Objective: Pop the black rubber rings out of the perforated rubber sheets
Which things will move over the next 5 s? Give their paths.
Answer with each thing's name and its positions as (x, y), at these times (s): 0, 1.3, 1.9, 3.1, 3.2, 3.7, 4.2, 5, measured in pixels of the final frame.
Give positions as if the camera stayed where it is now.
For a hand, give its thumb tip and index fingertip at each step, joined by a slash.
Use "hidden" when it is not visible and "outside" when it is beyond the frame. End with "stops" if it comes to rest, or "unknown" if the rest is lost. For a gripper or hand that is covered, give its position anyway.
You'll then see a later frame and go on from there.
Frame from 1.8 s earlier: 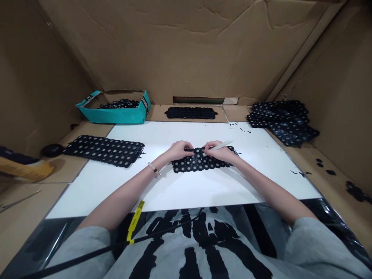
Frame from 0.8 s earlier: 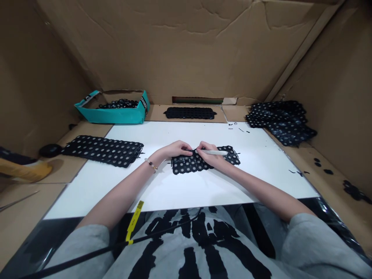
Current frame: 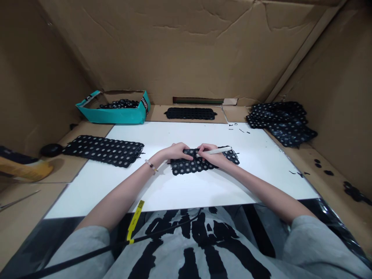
white pen-shaped tool: (218, 150) (220, 148) (220, 148) (217, 150) (214, 148) (217, 148) (213, 150) (208, 146)
left hand: (194, 159)/(187, 158) (195, 153)/(193, 153) (194, 153)/(192, 154) (192, 158)/(187, 157) (192, 157)/(188, 157) (193, 156)/(186, 156) (190, 153)/(187, 153) (188, 151)/(186, 152)
right hand: (200, 153)/(201, 156) (199, 148)/(201, 151) (199, 147)/(202, 150) (197, 151)/(200, 154) (198, 151)/(201, 153) (198, 150)/(200, 153) (197, 150)/(199, 153) (192, 147)/(193, 150)

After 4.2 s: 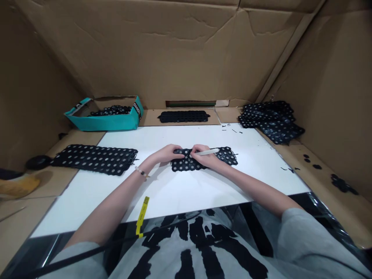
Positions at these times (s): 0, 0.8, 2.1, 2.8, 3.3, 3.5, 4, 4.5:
white pen-shaped tool: (206, 152) (201, 149) (199, 152) (193, 147) (195, 151) stops
left hand: (184, 157)/(180, 157) (181, 155)/(180, 156) (182, 159)/(175, 160) (176, 155)/(173, 155) (176, 155)/(171, 158) stops
right hand: (191, 153)/(193, 156) (185, 151)/(187, 153) (185, 154)/(187, 157) (179, 150)/(181, 152) (179, 151)/(182, 154) (178, 150)/(181, 154) (180, 149)/(183, 152) (181, 153)/(183, 156)

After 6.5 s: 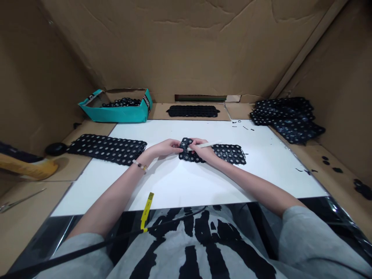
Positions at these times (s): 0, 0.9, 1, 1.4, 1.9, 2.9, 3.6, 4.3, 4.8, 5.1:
black perforated rubber sheet: (212, 153) (210, 152) (210, 153) (208, 152) (207, 151) (206, 150) stops
white pen-shaped tool: (203, 145) (209, 142) (211, 141) (205, 143) (207, 143) (212, 140) stops
left hand: (185, 152)/(182, 152) (189, 154)/(184, 153) (189, 154)/(183, 153) (187, 154)/(181, 153) (188, 150)/(183, 150) stops

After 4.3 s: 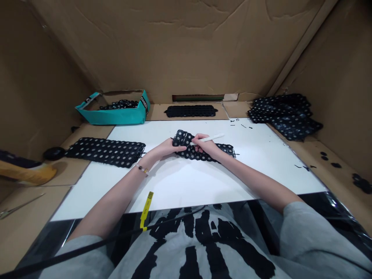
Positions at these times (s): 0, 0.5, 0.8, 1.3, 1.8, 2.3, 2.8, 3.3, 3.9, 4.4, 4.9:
black perforated rubber sheet: (202, 150) (202, 150) (202, 150) (200, 150) (199, 150) (197, 150) (197, 150) (196, 150) (195, 148) (194, 147) (192, 147)
white pen-shaped tool: (210, 138) (209, 139) (209, 140) (208, 140) (210, 139) (208, 140) (208, 141) (203, 144) (212, 137) (209, 139) (203, 144)
left hand: (188, 149)/(186, 147) (188, 149)/(185, 148) (188, 149)/(185, 148) (187, 151)/(182, 151) (189, 153)/(181, 152) (186, 152)/(181, 152) (188, 150)/(179, 150) (186, 150)/(178, 149) (189, 150)/(187, 145) (189, 148)/(187, 142) (188, 150)/(184, 147)

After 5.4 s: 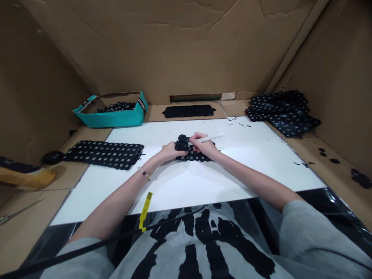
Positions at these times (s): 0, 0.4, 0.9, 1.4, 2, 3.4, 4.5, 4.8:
black perforated rubber sheet: (192, 150) (189, 148) (189, 148) (189, 147) (189, 148) (186, 147) stops

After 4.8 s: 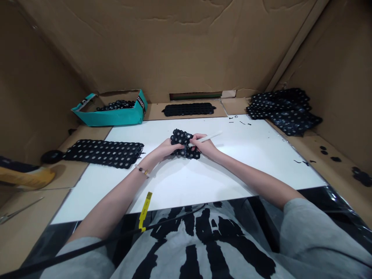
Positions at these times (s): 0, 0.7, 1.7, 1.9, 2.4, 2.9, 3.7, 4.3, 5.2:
black perforated rubber sheet: (184, 144) (183, 143) (181, 139) stops

